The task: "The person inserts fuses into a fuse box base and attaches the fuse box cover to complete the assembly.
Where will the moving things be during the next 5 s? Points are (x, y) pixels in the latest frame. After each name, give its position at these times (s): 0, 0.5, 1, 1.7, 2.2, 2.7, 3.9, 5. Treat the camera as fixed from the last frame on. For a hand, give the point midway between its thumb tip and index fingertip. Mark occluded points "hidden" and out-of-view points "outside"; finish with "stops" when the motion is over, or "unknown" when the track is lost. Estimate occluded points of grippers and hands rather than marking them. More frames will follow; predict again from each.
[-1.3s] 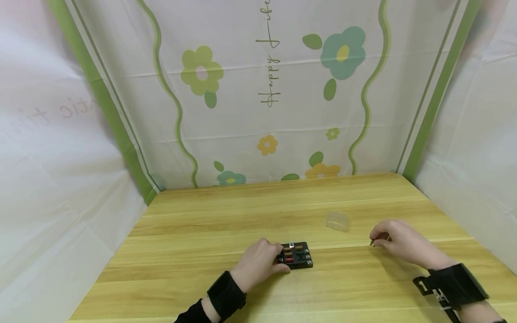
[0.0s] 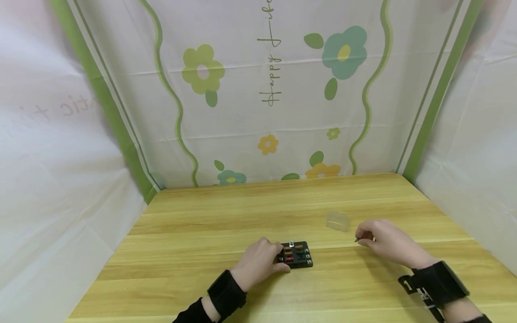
small green blade fuse: (357, 240) (346, 237) (332, 237) (318, 243) (309, 246) (303, 247) hidden hidden
right hand: (360, 244) (349, 241) (336, 240) (321, 246) (312, 248) (306, 249) (302, 254) (301, 262)

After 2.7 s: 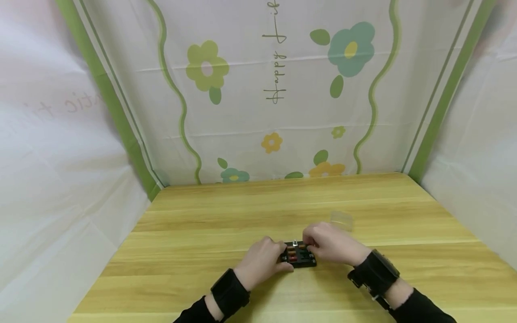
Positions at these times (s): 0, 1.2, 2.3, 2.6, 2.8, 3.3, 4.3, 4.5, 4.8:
right hand: (310, 250) (306, 254) (305, 263) stops

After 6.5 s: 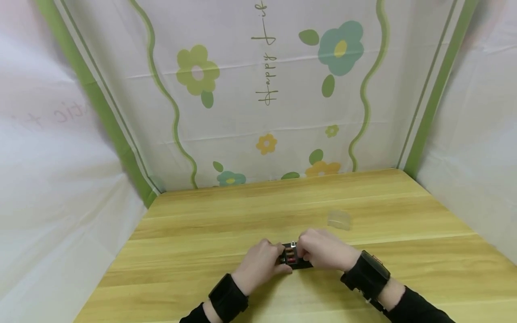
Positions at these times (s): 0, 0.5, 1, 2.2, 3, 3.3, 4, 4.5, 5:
right hand: (308, 261) (306, 262) (305, 263) (306, 262) (304, 263) (305, 258) (316, 232) (335, 221) (344, 220)

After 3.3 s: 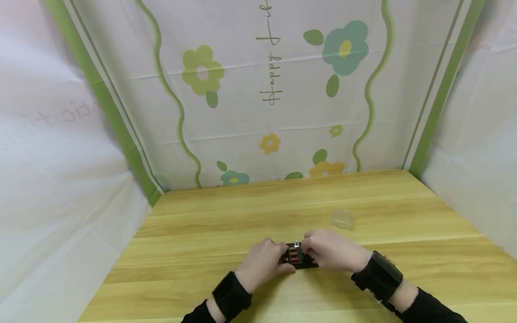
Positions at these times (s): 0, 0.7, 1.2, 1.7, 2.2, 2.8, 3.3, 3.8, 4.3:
left hand: (290, 268) (290, 268) (290, 269) (291, 268) (291, 267) (291, 266) (290, 260) (286, 254) (285, 250)
right hand: (308, 257) (320, 231) (339, 221) (347, 220) stops

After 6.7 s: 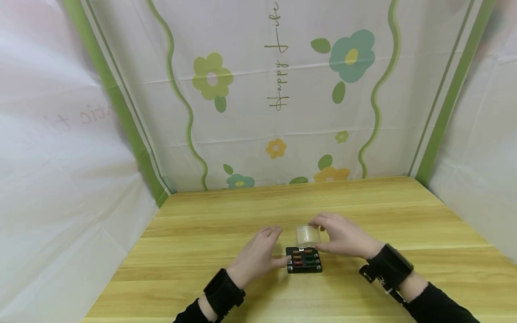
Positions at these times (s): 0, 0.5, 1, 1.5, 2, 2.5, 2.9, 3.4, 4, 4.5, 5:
clear plastic fuse box cover: (308, 236) (305, 239) (303, 241) (301, 244) (301, 245) (300, 245) (299, 246) (301, 250) (302, 253) stops
left hand: (287, 246) (287, 246) (294, 248) (296, 250) (295, 251) (295, 251) (296, 252) (297, 257) (298, 259) (299, 261) (300, 264)
right hand: (313, 240) (310, 242) (308, 245) (306, 247) (306, 248) (305, 248) (305, 249) (306, 254) (308, 257) (308, 260) (310, 261)

